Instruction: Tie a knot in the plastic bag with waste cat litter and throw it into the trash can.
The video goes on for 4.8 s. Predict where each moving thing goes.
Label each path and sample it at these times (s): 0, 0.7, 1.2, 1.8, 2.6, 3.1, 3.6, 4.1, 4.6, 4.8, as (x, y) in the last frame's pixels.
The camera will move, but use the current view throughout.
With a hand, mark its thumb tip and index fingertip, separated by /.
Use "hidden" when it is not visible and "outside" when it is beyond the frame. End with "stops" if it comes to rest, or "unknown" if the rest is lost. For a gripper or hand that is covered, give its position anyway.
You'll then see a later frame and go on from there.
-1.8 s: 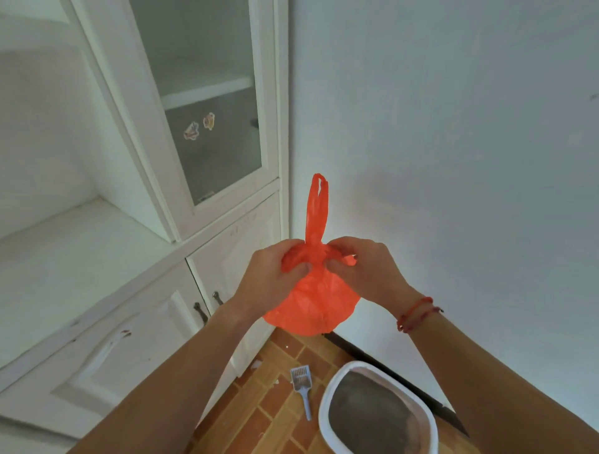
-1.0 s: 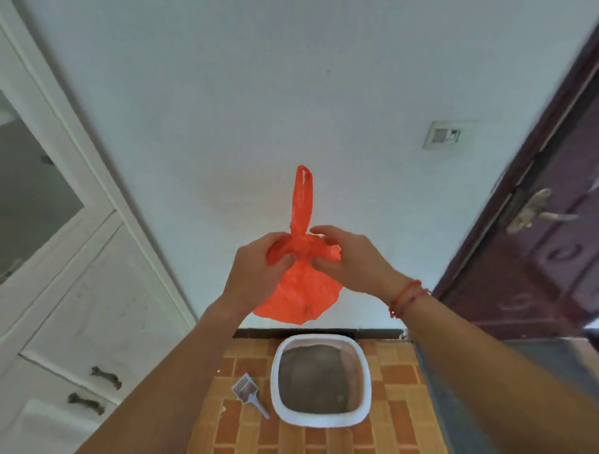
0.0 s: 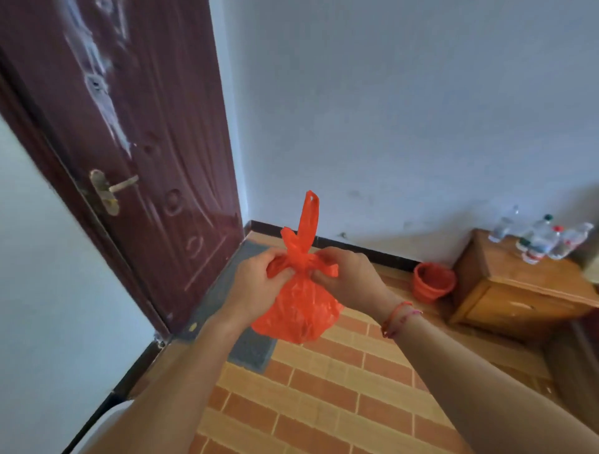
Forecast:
red knotted plastic bag: (299, 300) (404, 311) (447, 303) (496, 255) (475, 215) (472, 222) (456, 243) (439, 265) (433, 279) (434, 280)
left hand: (294, 271)/(295, 258) (418, 284)/(420, 274) (461, 282)/(458, 270) (498, 240)/(496, 237) (476, 208)/(476, 208) (468, 216)/(466, 217) (448, 240)/(449, 239) (431, 263)/(435, 260) (429, 274)/(429, 274) (428, 275)/(429, 275)
right hand: (311, 271)/(313, 261) (427, 292)/(432, 287) (470, 289)/(469, 287) (513, 245)/(510, 244) (487, 213)/(486, 213) (482, 220)/(480, 220) (466, 246)/(464, 243) (447, 267)/(446, 263) (439, 280)/(437, 280) (440, 281)/(438, 283)

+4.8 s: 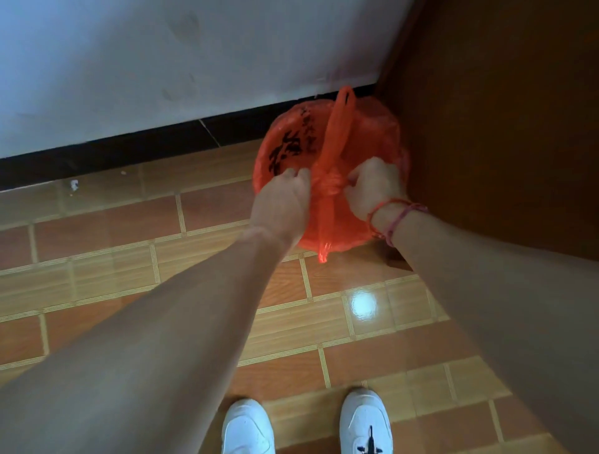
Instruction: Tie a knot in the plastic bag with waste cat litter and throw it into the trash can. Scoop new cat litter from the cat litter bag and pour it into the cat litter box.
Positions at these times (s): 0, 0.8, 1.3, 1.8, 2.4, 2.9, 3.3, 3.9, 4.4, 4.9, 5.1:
left hand: (302, 186)/(307, 180) (257, 29)/outside unknown
right hand: (350, 183)/(347, 186) outside unknown

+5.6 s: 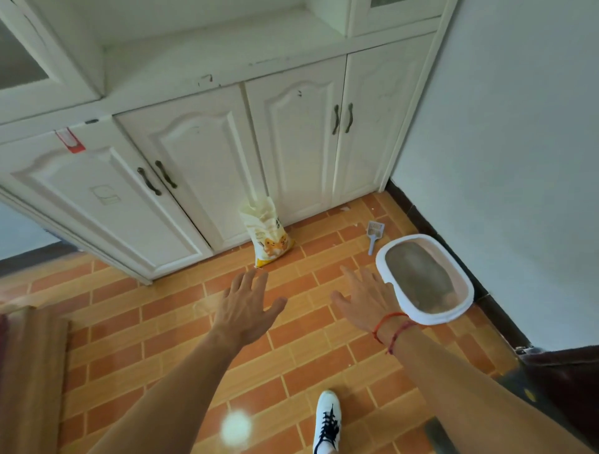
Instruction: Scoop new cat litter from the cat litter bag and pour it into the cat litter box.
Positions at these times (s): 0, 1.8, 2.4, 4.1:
cream and yellow cat litter bag: (267, 232) (267, 232) (262, 229) (344, 250)
red paper cup: hidden (267, 215) (267, 215) (345, 223)
left hand: (284, 296)/(264, 271) (253, 206)/(245, 214) (246, 214)/(245, 219) (323, 230)/(327, 228)
right hand: (333, 289)/(343, 264) (280, 200)/(287, 198) (266, 205)/(273, 210) (370, 234)/(368, 239)

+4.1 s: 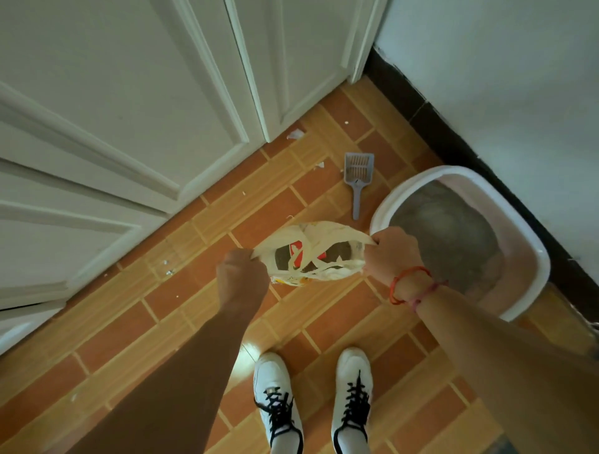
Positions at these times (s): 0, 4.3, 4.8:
cream and yellow cat litter bag: (312, 255) (325, 273) (326, 276)
red paper cup: (304, 255) (307, 271) (306, 273)
left hand: (249, 270)/(257, 275) (282, 257)/(273, 281) (283, 264)/(274, 289)
right hand: (372, 248)/(369, 257) (307, 267)/(327, 259) unknown

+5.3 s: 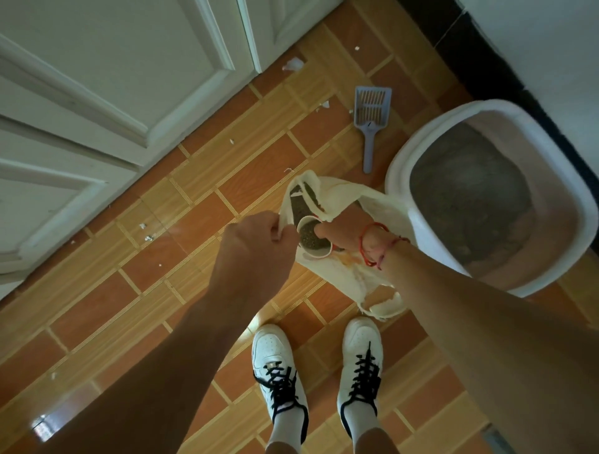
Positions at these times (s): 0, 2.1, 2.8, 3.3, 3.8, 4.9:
cream and yellow cat litter bag: (344, 239) (357, 203) (358, 207) (355, 206) (356, 208) (325, 222)
red paper cup: (315, 236) outside outside outside outside (397, 179)
left hand: (286, 220)/(282, 248) (324, 196)/(322, 233) (321, 202)/(317, 236) (319, 201)/(314, 235) (309, 206)/(313, 241) (260, 217)/(259, 246)
right hand: (320, 230)/(330, 231) outside unknown

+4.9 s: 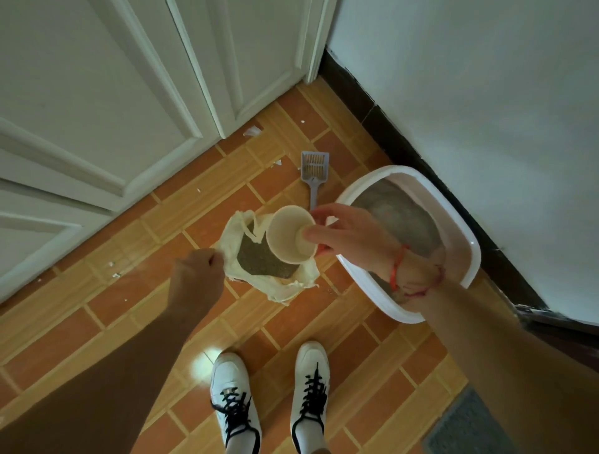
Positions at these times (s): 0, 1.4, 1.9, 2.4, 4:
cream and yellow cat litter bag: (262, 260) (252, 250) (254, 249) (256, 252) (286, 249)
red paper cup: (295, 235) hidden (255, 254) (252, 259) (463, 259)
left hand: (214, 257)/(212, 279) (220, 262)/(207, 286) (215, 259)/(200, 284) (207, 253)/(200, 279) (264, 252)/(264, 275)

